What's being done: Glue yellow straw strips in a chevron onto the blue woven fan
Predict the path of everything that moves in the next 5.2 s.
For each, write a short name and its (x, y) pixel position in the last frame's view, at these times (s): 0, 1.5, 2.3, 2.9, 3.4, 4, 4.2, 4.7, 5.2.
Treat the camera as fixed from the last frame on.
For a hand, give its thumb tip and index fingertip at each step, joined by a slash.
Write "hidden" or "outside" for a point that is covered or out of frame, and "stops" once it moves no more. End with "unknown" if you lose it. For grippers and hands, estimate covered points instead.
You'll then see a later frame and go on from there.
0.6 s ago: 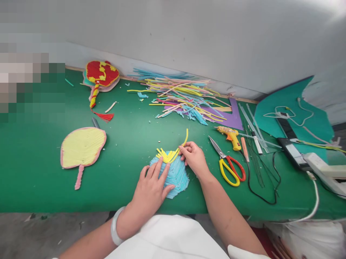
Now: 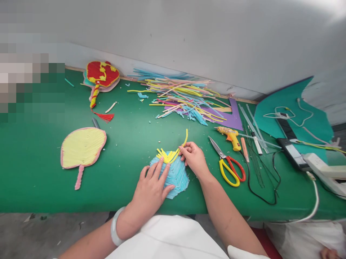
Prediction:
long bent yellow strip: (180, 148) (180, 148) (180, 149) (187, 155) (191, 172) (190, 173) (187, 176) (184, 178) (189, 189)
left hand: (173, 183)/(170, 166) (172, 183)/(170, 166) (172, 183)/(170, 166) (168, 181)/(168, 168) (168, 180)/(167, 178) (168, 182)/(166, 185) (166, 180)/(164, 184) (172, 188)/(165, 192) (175, 197)/(168, 200)
right hand: (178, 146)/(182, 148) (178, 145)/(181, 147) (178, 144)/(182, 148) (180, 156)/(181, 154) (187, 171)/(185, 165) (187, 173)/(185, 167) (177, 185)/(176, 177) (174, 188)/(174, 189) (174, 204)/(176, 202)

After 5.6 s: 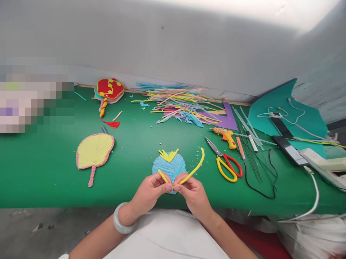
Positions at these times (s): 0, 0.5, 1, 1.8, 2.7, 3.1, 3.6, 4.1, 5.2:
long bent yellow strip: (188, 178) (188, 179) (188, 175) (184, 163) (178, 150) stops
left hand: (174, 184)/(169, 188) (174, 187)/(168, 191) (171, 183)/(167, 188) (165, 173)/(165, 170) (171, 178)/(174, 171) (175, 183)/(174, 167) stops
right hand: (173, 185)/(176, 188) (177, 184)/(181, 187) (184, 176)/(185, 178) (182, 160)/(184, 156) (176, 151)/(178, 147) (176, 150)/(178, 146) (177, 150)/(179, 146) (178, 148)/(180, 146) (184, 143)/(184, 143)

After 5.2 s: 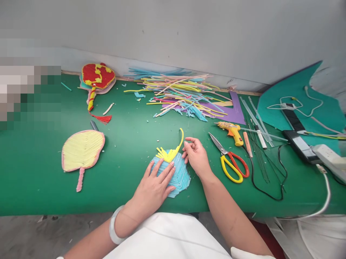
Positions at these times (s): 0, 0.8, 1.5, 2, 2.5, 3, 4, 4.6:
long bent yellow strip: (178, 149) (178, 148) (180, 153) (200, 158) (195, 149) stops
left hand: (175, 187)/(175, 169) (176, 186)/(176, 169) (173, 188)/(177, 174) (157, 177)/(164, 171) (157, 154)/(161, 149) (157, 153)/(161, 152) (157, 151)/(161, 152) (158, 152)/(163, 149)
right hand: (184, 141)/(185, 140) (179, 144)/(180, 150) (181, 146)/(182, 154) (199, 153)/(205, 159) (167, 159)/(165, 155) stops

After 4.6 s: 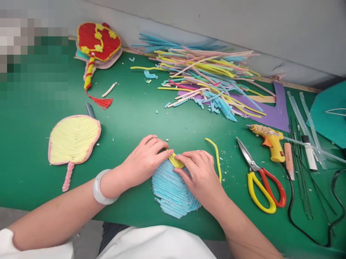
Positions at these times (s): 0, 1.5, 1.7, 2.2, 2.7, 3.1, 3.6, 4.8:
left hand: (166, 156)/(173, 153) (165, 155)/(175, 156) (165, 156)/(175, 156) (165, 156)/(175, 155) (166, 155)/(174, 156) (166, 156)/(174, 156) (164, 162)/(186, 162) (153, 211)/(153, 207)

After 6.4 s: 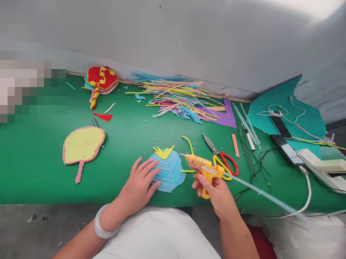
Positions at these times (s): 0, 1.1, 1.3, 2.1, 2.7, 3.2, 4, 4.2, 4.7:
yellow hot glue gun: (205, 168) (188, 166) (188, 166) (190, 164) (193, 161) (193, 159) (184, 167) (179, 167) (174, 164)
left hand: (157, 181)/(162, 171) (168, 180)/(166, 164) (168, 179)/(167, 163) (169, 179)/(169, 163) unknown
right hand: (198, 173)/(192, 174) (183, 167)/(182, 178) (183, 167)/(183, 179) (184, 165)/(185, 178) (186, 161)/(187, 175) (186, 159)/(187, 173) (177, 171)/(180, 178) (172, 171)/(174, 168) (167, 168)/(171, 164)

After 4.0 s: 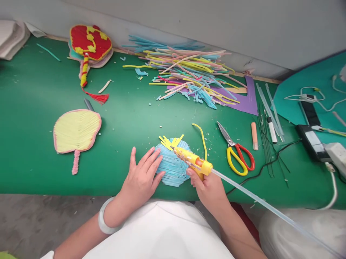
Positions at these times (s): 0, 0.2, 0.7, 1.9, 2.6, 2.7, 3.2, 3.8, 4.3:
yellow hot glue gun: (195, 161) (188, 160) (182, 157) (186, 161) (188, 165) (189, 165) (193, 167) stops
right hand: (188, 167)/(189, 173) (181, 166)/(183, 161) (175, 162)/(178, 156) (180, 167)/(182, 159) (183, 171)/(185, 163) (183, 171)/(186, 164) (187, 173)/(190, 165) stops

